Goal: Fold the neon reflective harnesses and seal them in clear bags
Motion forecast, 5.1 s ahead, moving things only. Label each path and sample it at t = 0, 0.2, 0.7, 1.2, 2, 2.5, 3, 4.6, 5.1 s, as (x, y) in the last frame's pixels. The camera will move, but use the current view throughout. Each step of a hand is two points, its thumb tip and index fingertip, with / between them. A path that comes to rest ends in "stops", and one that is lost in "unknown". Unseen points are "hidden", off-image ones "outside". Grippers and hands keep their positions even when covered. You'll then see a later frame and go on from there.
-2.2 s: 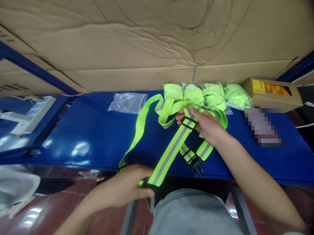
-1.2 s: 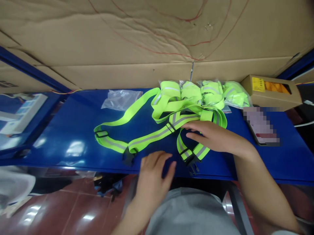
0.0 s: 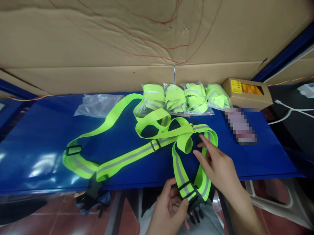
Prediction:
neon green reflective harness: (155, 144) (155, 145) (155, 147) (156, 148) (166, 146) (161, 149) (161, 147) (152, 152) (151, 154)
left hand: (190, 196)/(181, 182) (193, 202)/(186, 186) (191, 207)/(186, 190) (188, 212)/(188, 194) (188, 211)/(190, 207) (182, 196)/(186, 198) (182, 192)/(182, 182) (177, 204)/(171, 200) (177, 217)/(174, 218)
right hand: (197, 152)/(199, 136) (197, 147)/(204, 124) (195, 136)/(199, 123) (209, 117)/(205, 112) (211, 118)/(215, 126) unknown

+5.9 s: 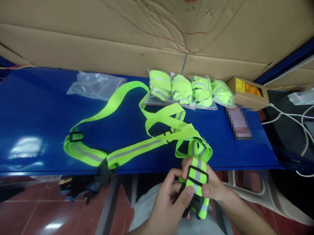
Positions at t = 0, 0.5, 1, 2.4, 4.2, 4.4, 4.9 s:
neon green reflective harness: (159, 140) (159, 139) (160, 139) (161, 140) (161, 142) (162, 140) (167, 139)
left hand: (193, 184)/(189, 182) (192, 186)/(186, 178) (198, 204)/(192, 201) (204, 203)/(209, 215) (187, 194)/(187, 186) (186, 198)/(180, 174) (195, 209)/(192, 203)
right hand: (209, 196)/(186, 176) (205, 191)/(185, 170) (215, 188)/(192, 169) (206, 192)/(188, 170) (200, 145)/(190, 145) (200, 127)/(193, 131) (197, 116)/(194, 119)

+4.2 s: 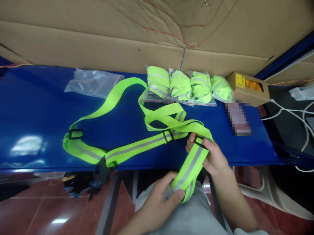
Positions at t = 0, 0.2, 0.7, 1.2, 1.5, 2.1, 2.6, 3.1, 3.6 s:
neon green reflective harness: (159, 138) (160, 137) (165, 136) (168, 135) (168, 134) (171, 111) (177, 111) (170, 98) (189, 102)
left hand: (185, 190)/(186, 182) (184, 193)/(179, 170) (194, 204)/(191, 199) (193, 193)/(193, 186) (192, 185)/(194, 177) (184, 145)/(186, 137) (167, 66)/(167, 41) outside unknown
right hand: (197, 141)/(188, 141) (198, 123)/(191, 128) (195, 112)/(192, 115) (198, 115)/(185, 104) (199, 101)/(191, 100) (196, 49)/(191, 50) (195, 51)/(188, 65) (200, 62)/(192, 72) (251, 21)/(229, 38)

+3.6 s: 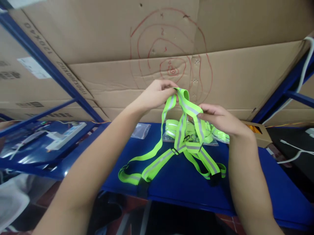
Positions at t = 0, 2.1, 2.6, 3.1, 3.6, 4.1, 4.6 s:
neon green reflective harness: (179, 142) (149, 112) (150, 113) (144, 122) (152, 140) (153, 142) (152, 146)
right hand: (194, 116)/(192, 118) (166, 147)/(137, 124) (150, 174)/(144, 162) (154, 168)/(151, 163) (166, 165)/(168, 155) (171, 166)/(172, 155) (176, 171)/(169, 156)

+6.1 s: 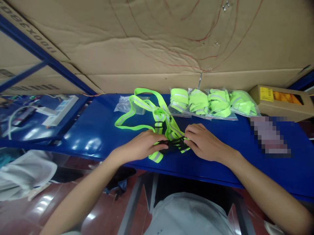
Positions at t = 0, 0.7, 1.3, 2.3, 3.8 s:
neon green reflective harness: (158, 123) (162, 122) (161, 121) (160, 122) (79, 65)
left hand: (169, 147)/(167, 145) (161, 143)/(162, 138) (164, 144)/(162, 152) (171, 152)/(169, 143) unknown
right hand: (185, 141)/(187, 143) (189, 133)/(193, 139) (187, 134)/(193, 140) (183, 135)/(188, 142) unknown

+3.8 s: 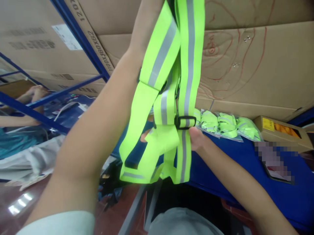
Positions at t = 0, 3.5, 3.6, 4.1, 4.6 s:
neon green reflective harness: (169, 95) (147, 133) (155, 140) (169, 151) (171, 152)
left hand: outside (121, 172)/(118, 160) (136, 177)/(139, 175) (170, 194)/(171, 194) (179, 200)/(183, 197)
right hand: (187, 134)/(153, 131) (176, 106)/(174, 107) (176, 108)/(176, 109) (174, 109)/(169, 109) (156, 140)/(166, 135)

